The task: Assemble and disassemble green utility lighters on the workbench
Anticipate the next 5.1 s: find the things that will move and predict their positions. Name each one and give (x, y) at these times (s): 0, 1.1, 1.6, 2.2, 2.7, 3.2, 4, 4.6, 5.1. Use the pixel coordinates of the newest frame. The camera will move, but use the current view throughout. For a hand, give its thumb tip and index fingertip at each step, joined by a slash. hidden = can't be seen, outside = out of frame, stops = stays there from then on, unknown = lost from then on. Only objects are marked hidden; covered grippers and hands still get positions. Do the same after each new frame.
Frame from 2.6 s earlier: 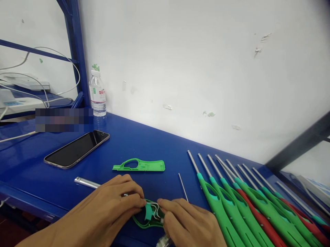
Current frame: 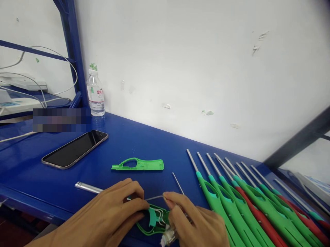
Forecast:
clear fuel tank with white valve: (169, 237) hidden (183, 203) (181, 206) (179, 206) (177, 208) stops
left hand: (131, 211)/(147, 213) (162, 194)/(168, 195) (161, 191)/(169, 200) (159, 191)/(169, 200) (158, 195)/(165, 203) (160, 196)/(168, 209) (157, 197)/(165, 209) (156, 199)/(163, 214) (159, 195)/(167, 205)

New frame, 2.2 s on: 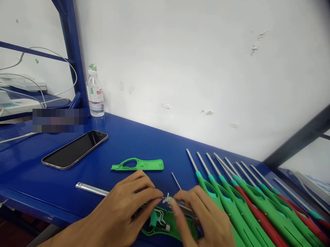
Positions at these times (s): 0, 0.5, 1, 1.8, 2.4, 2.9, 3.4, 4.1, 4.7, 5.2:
clear fuel tank with white valve: (180, 205) (179, 206) (176, 207) (174, 207) (172, 209) (174, 208) (175, 207) (174, 207) stops
left hand: (158, 191)/(168, 200) (158, 194)/(165, 203) (160, 196)/(167, 208) (157, 197)/(164, 209) (155, 198)/(162, 214) (158, 195)/(166, 204) (157, 195)/(162, 207) (158, 196)/(162, 208) (157, 198)/(161, 209) (154, 198)/(161, 210)
right hand: (174, 199)/(173, 205) (173, 203)/(169, 202) (174, 206)/(169, 201) (173, 206)/(167, 201) (172, 208)/(166, 203) unknown

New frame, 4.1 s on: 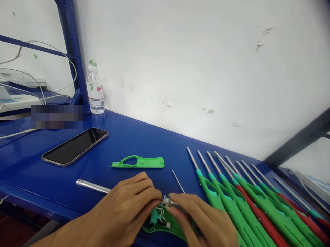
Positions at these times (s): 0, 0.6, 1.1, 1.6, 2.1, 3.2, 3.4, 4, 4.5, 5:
clear fuel tank with white valve: (175, 204) (173, 204) (173, 205) (175, 203) (172, 202) (169, 204) (169, 204) (168, 205) (168, 205) (172, 203)
left hand: (159, 194)/(163, 205) (158, 196)/(163, 206) (156, 196)/(162, 208) (157, 193)/(164, 200) (157, 191)/(161, 203) (156, 193)/(161, 208) (156, 193)/(161, 208) (155, 194)/(161, 210) (153, 196)/(162, 210) (158, 195)/(165, 200)
right hand: (174, 206)/(168, 199) (174, 206)/(168, 200) (173, 207)/(169, 202) (175, 202)/(170, 200) (178, 203)/(169, 200) (179, 204)/(168, 207) (178, 204)/(168, 208) (178, 205)/(168, 206) (178, 206)/(167, 206) (179, 203)/(171, 201)

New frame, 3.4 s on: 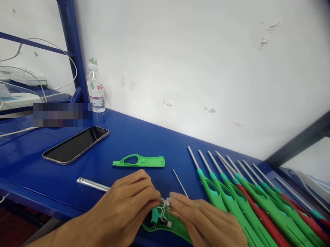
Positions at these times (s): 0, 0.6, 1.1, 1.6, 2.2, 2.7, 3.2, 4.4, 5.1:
clear fuel tank with white valve: (170, 203) (169, 204) (169, 205) (173, 202) (173, 204) (174, 204) (180, 203) (177, 216) (177, 218)
left hand: (156, 193)/(161, 208) (155, 194)/(161, 209) (153, 195)/(162, 209) (158, 194)/(165, 200) (159, 196)/(163, 206) (159, 195)/(164, 206) (155, 192)/(166, 199) (159, 206)/(161, 217) (162, 211)/(161, 221)
right hand: (179, 203)/(169, 207) (179, 204)/(168, 206) (179, 205)/(168, 206) (180, 203)/(171, 201) (180, 203)/(170, 206) (179, 201)/(172, 202) (180, 203)/(176, 198) (180, 213)/(173, 207) (182, 209)/(171, 203)

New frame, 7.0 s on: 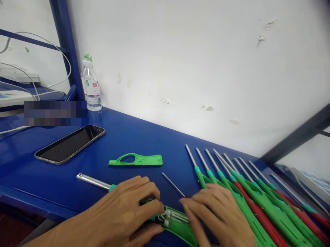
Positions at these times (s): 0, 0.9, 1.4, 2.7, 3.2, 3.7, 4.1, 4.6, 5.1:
green lighter casing cover: (137, 160) (138, 161) (139, 168) (157, 200) (155, 209) stops
small screwdriver: (184, 196) (184, 184) (204, 192) (202, 189) stops
left hand: (155, 223)/(160, 221) (135, 160)/(136, 158) (139, 166)/(138, 166) unknown
right hand: (189, 202)/(180, 204) (180, 198)/(173, 193) (212, 191)/(202, 190) (177, 214)/(174, 198) (173, 220)/(169, 209) (175, 214)/(165, 206) (170, 220)/(163, 203) (163, 222)/(162, 205) (166, 219)/(163, 206)

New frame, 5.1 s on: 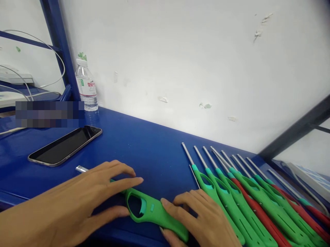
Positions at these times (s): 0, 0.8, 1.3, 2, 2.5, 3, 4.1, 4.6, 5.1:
green utility lighter body with metal nozzle: (144, 209) (144, 209) (145, 207) (147, 199) (147, 199) (147, 196) (150, 192) (153, 197) (155, 195)
green lighter casing cover: (153, 209) (153, 210) (153, 207) (155, 199) (155, 198) (155, 197) (158, 194) (162, 200) (163, 198)
left hand: (127, 204)/(141, 182) (134, 217)/(148, 196) (136, 214)/(148, 196) (130, 197)/(152, 192) (138, 199)/(157, 190) (118, 172)/(125, 175) (134, 183)/(145, 177) (129, 190)/(147, 190) (130, 196)/(147, 182)
right hand: (164, 218)/(160, 205) (163, 234)/(160, 202) (164, 217)/(161, 198) (170, 215)/(162, 193) (170, 212)/(163, 192) (170, 210)/(164, 193) (182, 205)/(171, 193) unknown

